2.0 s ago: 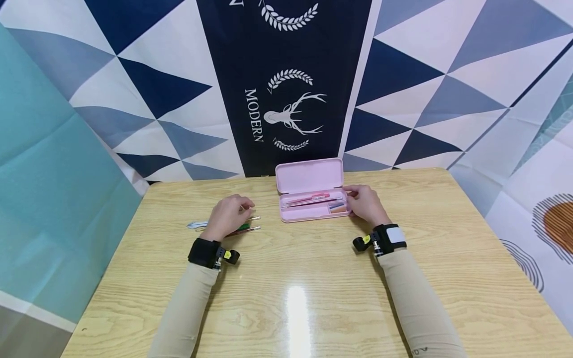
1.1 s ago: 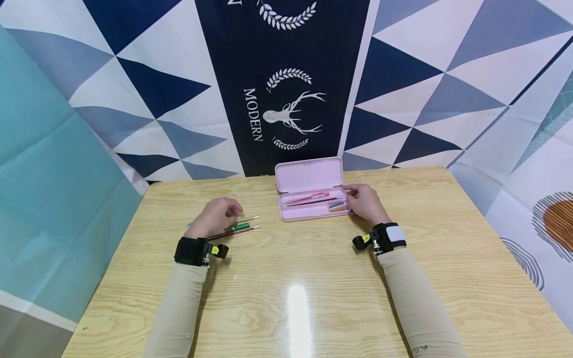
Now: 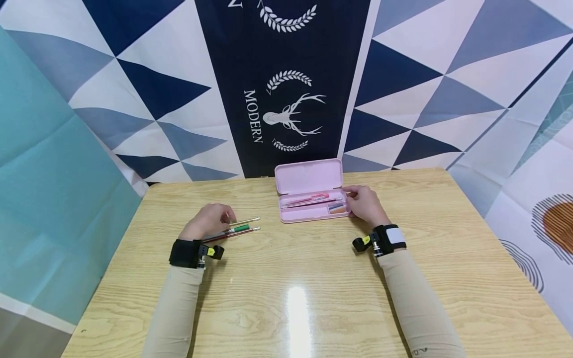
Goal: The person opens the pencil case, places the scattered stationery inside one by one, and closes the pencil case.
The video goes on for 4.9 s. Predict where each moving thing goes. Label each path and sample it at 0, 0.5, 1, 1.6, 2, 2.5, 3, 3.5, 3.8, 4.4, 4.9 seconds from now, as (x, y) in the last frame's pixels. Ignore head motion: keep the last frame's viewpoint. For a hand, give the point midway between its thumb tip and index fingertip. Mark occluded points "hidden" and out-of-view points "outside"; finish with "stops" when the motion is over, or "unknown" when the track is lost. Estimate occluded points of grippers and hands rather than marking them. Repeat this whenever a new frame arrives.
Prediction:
yellow pencil: (235, 224) (236, 222) (236, 222) (235, 223) (235, 223) (233, 222) (234, 221) (234, 220) (233, 218) (233, 214) (233, 207)
left hand: (240, 224) (240, 223) (242, 225) (242, 225) (242, 225) (242, 224) (242, 223) (243, 221) (243, 220) (244, 216) (243, 208)

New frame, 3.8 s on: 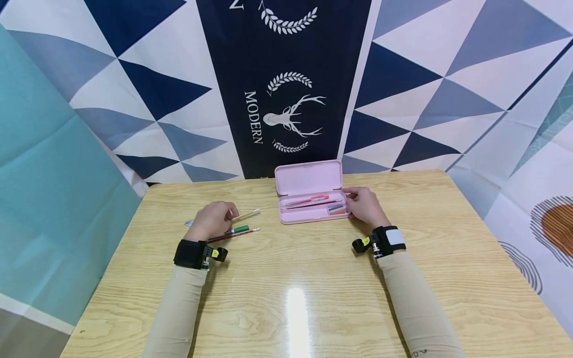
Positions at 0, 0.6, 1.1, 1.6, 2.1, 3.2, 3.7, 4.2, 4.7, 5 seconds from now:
yellow pencil: (235, 219) (235, 214) (235, 208) (235, 204) (235, 203) (242, 204) (247, 205) (251, 204) stops
left hand: (243, 221) (244, 217) (243, 209) (242, 204) (242, 203) (249, 206) (254, 206) (259, 205) stops

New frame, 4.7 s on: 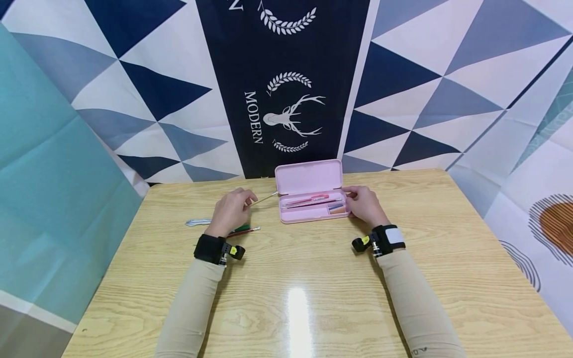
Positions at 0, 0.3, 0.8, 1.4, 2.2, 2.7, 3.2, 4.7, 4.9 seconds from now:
yellow pencil: (253, 203) (255, 203) (260, 203) (266, 202) (272, 203) (274, 203) (278, 201) (287, 197) (288, 196)
left hand: (261, 204) (263, 205) (268, 204) (274, 203) (279, 203) (283, 202) (286, 201) (296, 197) (297, 196)

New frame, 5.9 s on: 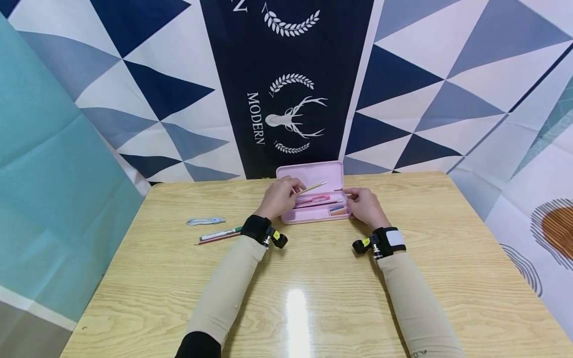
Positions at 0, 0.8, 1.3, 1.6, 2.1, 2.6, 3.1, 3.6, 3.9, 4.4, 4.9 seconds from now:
yellow pencil: (300, 193) (304, 194) (306, 193) (308, 192) (313, 193) (316, 196) (315, 201) stops
left hand: (310, 192) (314, 193) (317, 192) (319, 192) (324, 192) (325, 196) stops

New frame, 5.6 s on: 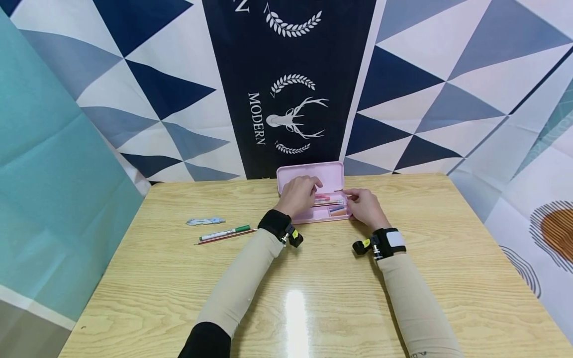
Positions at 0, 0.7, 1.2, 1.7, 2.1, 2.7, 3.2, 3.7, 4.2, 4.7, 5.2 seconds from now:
left hand: (326, 189) (321, 193) (315, 195) (309, 196) (302, 198) (290, 201) (280, 202) (274, 204) (266, 208) (257, 213) (245, 217)

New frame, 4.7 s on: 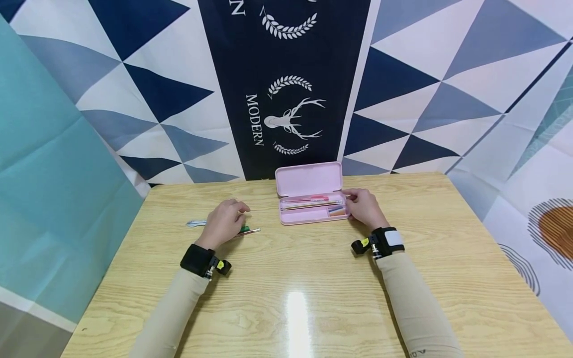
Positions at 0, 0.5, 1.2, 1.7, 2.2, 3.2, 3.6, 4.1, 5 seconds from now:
left hand: (256, 214) (244, 218) (228, 217) (220, 215) (214, 222) (211, 223) (211, 223) (211, 223) (207, 217)

